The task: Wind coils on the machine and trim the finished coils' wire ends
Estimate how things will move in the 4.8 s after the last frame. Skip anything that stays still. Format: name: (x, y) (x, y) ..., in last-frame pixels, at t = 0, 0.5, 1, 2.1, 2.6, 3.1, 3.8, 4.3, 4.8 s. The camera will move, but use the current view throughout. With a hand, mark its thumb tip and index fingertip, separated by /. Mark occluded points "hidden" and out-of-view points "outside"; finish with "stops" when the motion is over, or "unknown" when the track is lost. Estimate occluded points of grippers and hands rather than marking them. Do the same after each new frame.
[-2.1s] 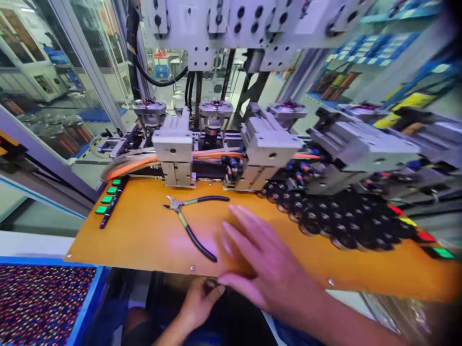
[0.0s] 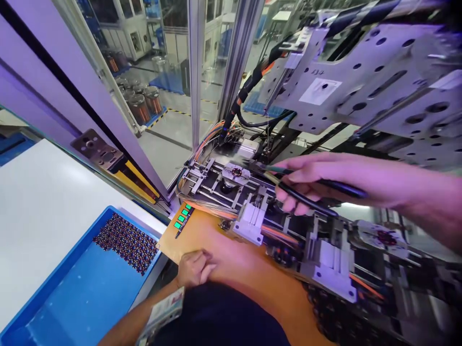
black-handled cutting pliers: (296, 185) (267, 175) (268, 172) (365, 210) (362, 209) outside outside outside outside
left hand: (213, 263)/(212, 263) (211, 261)/(211, 258) (210, 260)/(210, 258) (212, 255)/(211, 254) (211, 254)/(211, 254) (213, 255)/(212, 254) (211, 253)/(210, 251) (212, 254)/(209, 252) (215, 253)/(209, 248)
right hand: (285, 176)/(275, 189) (245, 164)/(258, 183) (248, 167)/(257, 176) (337, 198)/(354, 221) (334, 201)/(366, 225) outside outside outside outside

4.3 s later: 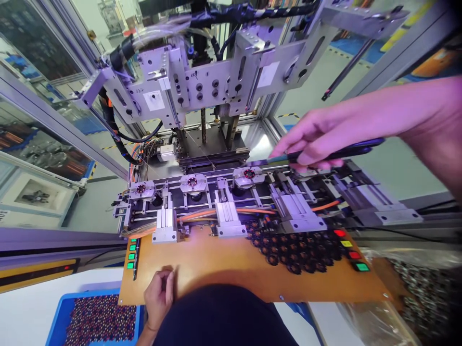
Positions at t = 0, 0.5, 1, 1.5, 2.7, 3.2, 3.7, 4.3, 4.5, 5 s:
black-handled cutting pliers: (307, 156) (386, 148) (380, 152) (290, 289) (221, 260) stops
copper-wound stator: (141, 189) (141, 189) (141, 189) (141, 189) (139, 198) (146, 226) (154, 256) (161, 271) (164, 267) (164, 267)
copper-wound stator: (193, 181) (193, 181) (193, 181) (193, 181) (184, 188) hidden hidden (176, 264) stops
left hand: (171, 277)/(171, 276) (173, 275)/(170, 272) (173, 273)/(170, 271) (176, 275)/(176, 273) (141, 206)/(139, 194) (151, 214)/(144, 213) (148, 275)/(147, 270) (163, 279)/(166, 270) (219, 222)/(217, 208) (245, 190)/(248, 178)
right hand: (294, 164)/(271, 169) (366, 156)/(386, 162) (354, 158)/(370, 165) (284, 265)/(272, 259) (192, 198)/(189, 194) unknown

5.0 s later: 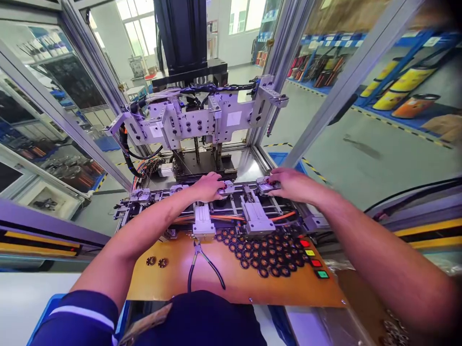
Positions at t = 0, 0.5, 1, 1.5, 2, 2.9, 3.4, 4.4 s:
copper-wound stator: (224, 185) (174, 211) (149, 275) stops
copper-wound stator: (269, 183) (257, 194) (158, 270) stops
black unwound stator core: hidden hidden hidden (250, 264) (193, 283) (137, 210) (141, 197) (142, 196)
left hand: (221, 198)/(224, 190) (178, 237)/(178, 228) (152, 282)/(150, 276) (164, 271)/(151, 251) (176, 296)/(185, 274) (138, 271)/(134, 260) (143, 269)/(143, 262) (129, 248)/(129, 237)
right hand: (266, 191)/(268, 184) (254, 206)/(257, 209) (165, 285)/(166, 281) (244, 269)/(243, 266) (203, 286)/(197, 286) (141, 216)/(142, 218) (143, 198)/(144, 200) (159, 214)/(132, 206)

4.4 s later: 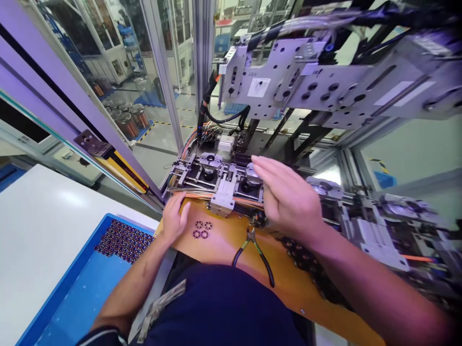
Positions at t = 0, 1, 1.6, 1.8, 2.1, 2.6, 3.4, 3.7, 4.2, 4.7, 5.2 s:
black unwound stator core: hidden (354, 296) (281, 266) (264, 251) (274, 165) (261, 165) stops
black unwound stator core: hidden hidden hidden hidden hidden hidden hidden hidden hidden (362, 309) (306, 281)
left hand: (190, 204)/(189, 193) (238, 214)/(238, 190) (275, 275)/(281, 257) (265, 263)/(268, 241) (199, 226)/(194, 213) (190, 228)/(185, 219) (188, 227)/(184, 219) (222, 191)/(223, 179) (258, 182)/(267, 167) (314, 274)/(323, 254) (299, 290)/(319, 273)
right hand: (265, 185)/(246, 163) (343, 301)/(332, 294) (283, 275)/(283, 275) (269, 257)/(262, 256) (276, 173)/(270, 175) (266, 168)/(260, 171) (273, 174)/(260, 171) (277, 177)/(258, 173) (430, 312)/(440, 294) (365, 316)/(354, 307) (307, 291)/(303, 289)

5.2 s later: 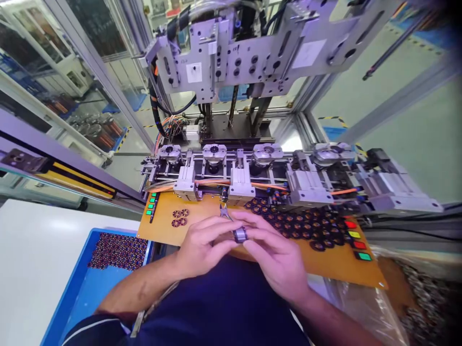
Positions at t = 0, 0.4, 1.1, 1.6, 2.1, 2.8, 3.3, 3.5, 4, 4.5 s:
black unwound stator core: (240, 235) (273, 142) (270, 143) stops
black unwound stator core: hidden hidden hidden hidden hidden (294, 228) (251, 232) (268, 214) (346, 136) (339, 141)
left hand: (238, 243)/(247, 225) (184, 223)/(180, 207) (175, 225)/(173, 216) (199, 210)/(202, 199) (265, 165)/(274, 147) (250, 241)/(257, 220) (253, 243)/(260, 222) (230, 233)/(233, 207) (168, 228)/(156, 217) (178, 227)/(166, 214)
right hand: (243, 243)/(237, 241) (275, 147)/(271, 151) (277, 146)/(266, 148) (322, 151)/(297, 134) (354, 245)/(351, 231) (290, 235)/(282, 234) (253, 239)/(248, 236) (272, 218)/(267, 217) (354, 139)/(343, 141) (348, 141)/(335, 143)

